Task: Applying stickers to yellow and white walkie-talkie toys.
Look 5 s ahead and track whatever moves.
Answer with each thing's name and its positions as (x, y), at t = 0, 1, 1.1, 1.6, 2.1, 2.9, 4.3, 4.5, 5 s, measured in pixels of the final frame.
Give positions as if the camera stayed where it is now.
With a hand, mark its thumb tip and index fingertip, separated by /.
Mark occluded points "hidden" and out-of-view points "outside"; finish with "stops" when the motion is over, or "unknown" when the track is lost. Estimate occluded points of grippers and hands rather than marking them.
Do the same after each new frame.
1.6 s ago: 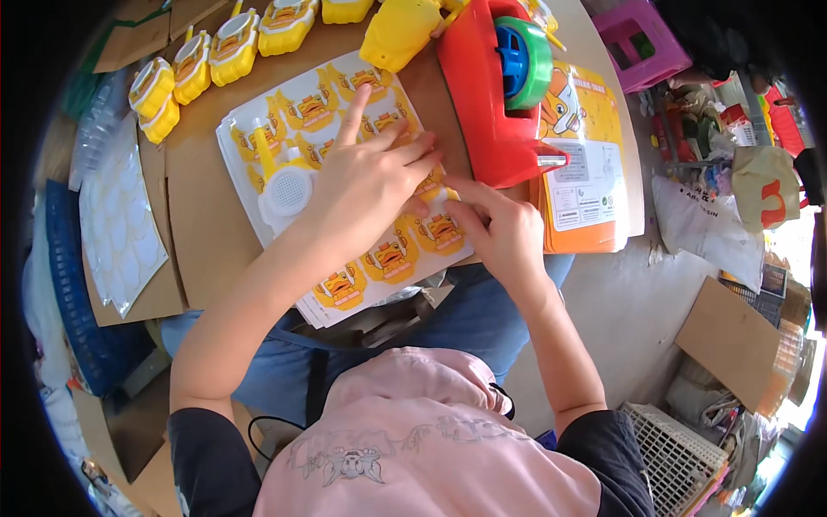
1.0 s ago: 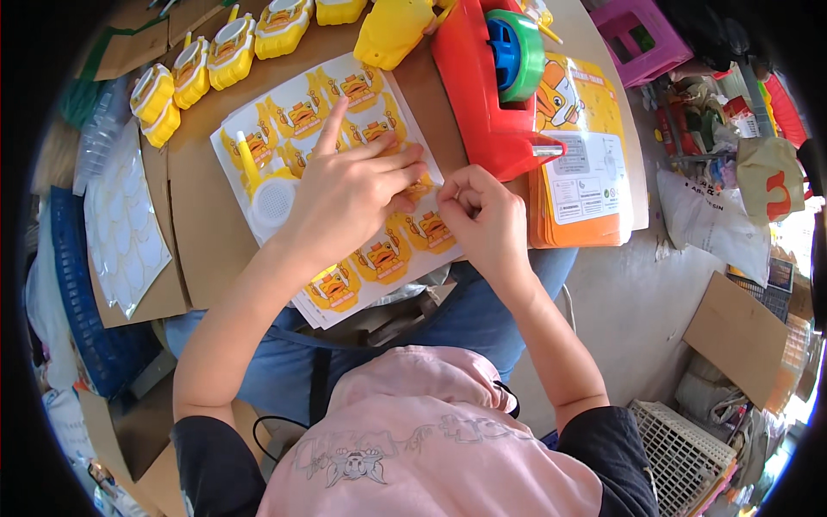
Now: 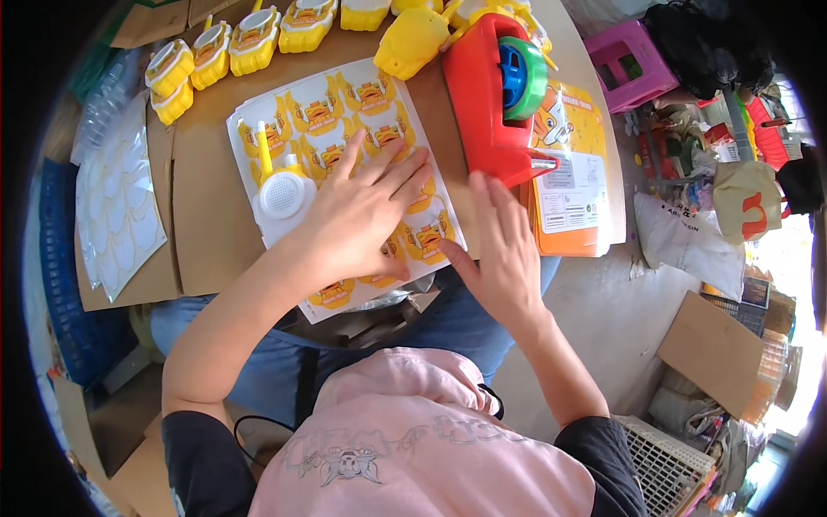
yellow duck sticker: (428, 240) (507, 207) (503, 208) (406, 211) (332, 284) (327, 290) (334, 233) stops
left hand: (398, 263)/(428, 166) (420, 280)/(427, 165) (322, 269)/(291, 196) (308, 274)/(269, 231) (302, 300)/(285, 294) (300, 312)/(289, 314) (342, 285)/(252, 183) stops
right hand: (448, 240)/(471, 184) (516, 227)/(540, 193) (505, 227)/(535, 186) (389, 216)/(395, 198) (365, 290)/(365, 274) (357, 302)/(363, 283) (350, 225)/(366, 223) unknown

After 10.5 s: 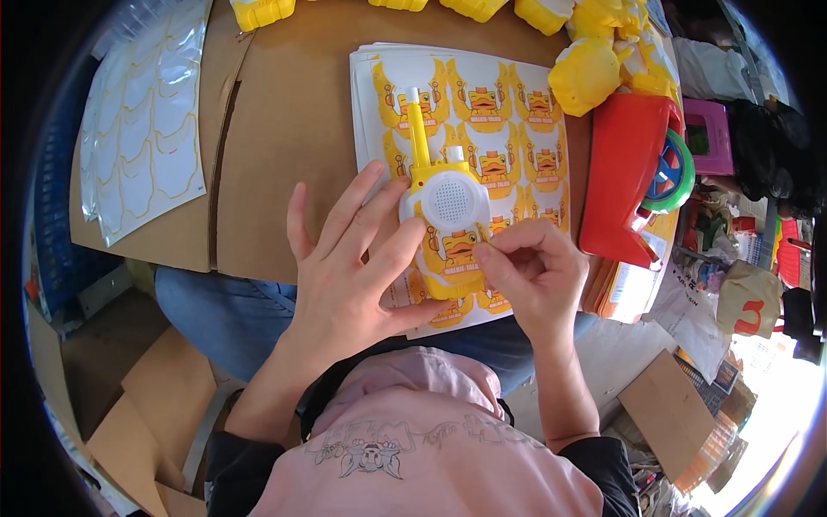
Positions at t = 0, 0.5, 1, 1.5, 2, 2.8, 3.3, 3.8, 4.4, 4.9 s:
yellow duck sticker: (457, 251) (456, 252) (455, 251) (455, 250) (455, 252) (448, 256) (452, 251) (451, 241) (453, 233) (452, 233)
left hand: (433, 300)/(418, 224) (440, 301)/(424, 232) (441, 300)/(424, 230) (440, 300)/(425, 234) (443, 302)/(428, 235) (444, 296)/(432, 241) (439, 301)/(429, 238) (441, 288)/(427, 236) (423, 282)/(435, 239) (431, 279)/(427, 219)
right hand: (477, 254)/(493, 249) (478, 257)/(496, 250) (478, 250)/(492, 250) (474, 243)/(489, 245) (476, 246)/(491, 252) (453, 236)/(486, 197) (477, 199)/(486, 197) (471, 220)/(480, 200) (477, 190)/(478, 184) (461, 177)/(471, 167)

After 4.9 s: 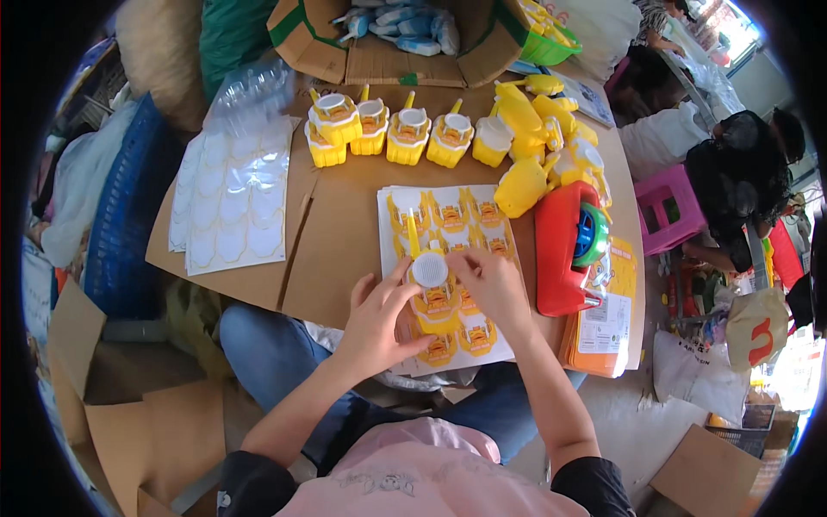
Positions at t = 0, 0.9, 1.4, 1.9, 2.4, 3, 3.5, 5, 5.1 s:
yellow and white walkie-talkie toy: (433, 287) (535, 88) (517, 164) (494, 142) (486, 142) stops
yellow and white walkie-talkie toy: (492, 140) (492, 140) (497, 124) (489, 107) (479, 106) (497, 103) (541, 97) (443, 303) (440, 295)
yellow duck sticker: (437, 300) (535, 94) (518, 152) (494, 143) stops
left hand: (427, 340)/(421, 291) (475, 170)/(477, 121) (483, 135)/(503, 114) (471, 130)/(464, 92) (474, 186)/(491, 141) (470, 190)/(493, 144) (482, 175)/(488, 132) (437, 343)/(476, 266) (432, 333)/(475, 264)
right hand: (443, 268)/(453, 265) (534, 77)/(567, 63) (504, 139)/(519, 145) (489, 134)/(511, 121) (504, 115)/(485, 93) (509, 108)/(481, 90) (550, 120)/(538, 71) (557, 299)/(627, 276) (557, 299)/(624, 275)

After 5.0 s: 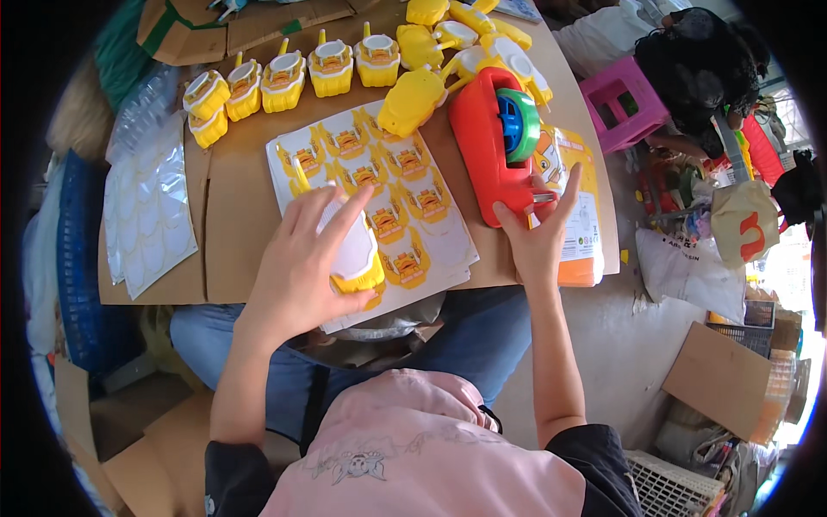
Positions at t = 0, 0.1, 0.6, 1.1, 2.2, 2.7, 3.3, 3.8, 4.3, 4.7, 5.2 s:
yellow and white walkie-talkie toy: (346, 243) (344, 235) (333, 218) (317, 227) stops
yellow duck sticker: (428, 202) (428, 202) (428, 202) (428, 202) (428, 202) (409, 231) (430, 197) (322, 273) (288, 272) (305, 254) (323, 241)
sheet of yellow duck stickers: (373, 209) (373, 209) (363, 224) stops
left hand: (360, 289)/(370, 191) (355, 279)/(372, 189) (346, 261)/(353, 180) (393, 205)/(408, 169) (392, 260)/(406, 171) unknown
right hand: (497, 208)/(576, 166) (495, 208)/(574, 166) (393, 328)/(393, 285) (428, 204)/(426, 178) (425, 240)/(427, 194) (417, 256)/(428, 231) (448, 216)/(474, 164) (365, 300)/(387, 234) (366, 270)/(363, 245) (343, 263)/(354, 251) (359, 246)/(369, 243)

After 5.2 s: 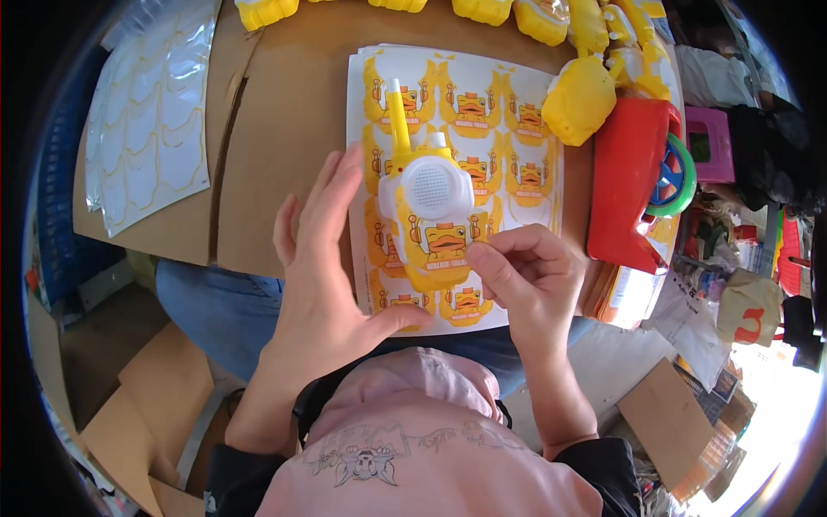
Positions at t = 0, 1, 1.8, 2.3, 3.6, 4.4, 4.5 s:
left hand: (431, 315)/(355, 163) (435, 298)/(360, 169) (433, 296)/(370, 177) (432, 296)/(397, 219) (430, 291)/(408, 215) stops
right hand: (472, 252)/(482, 248) (468, 248)/(477, 247) (473, 246)/(482, 247) (473, 246)/(482, 247) (469, 243)/(482, 244) (465, 237)/(484, 238) (464, 237)/(484, 239)

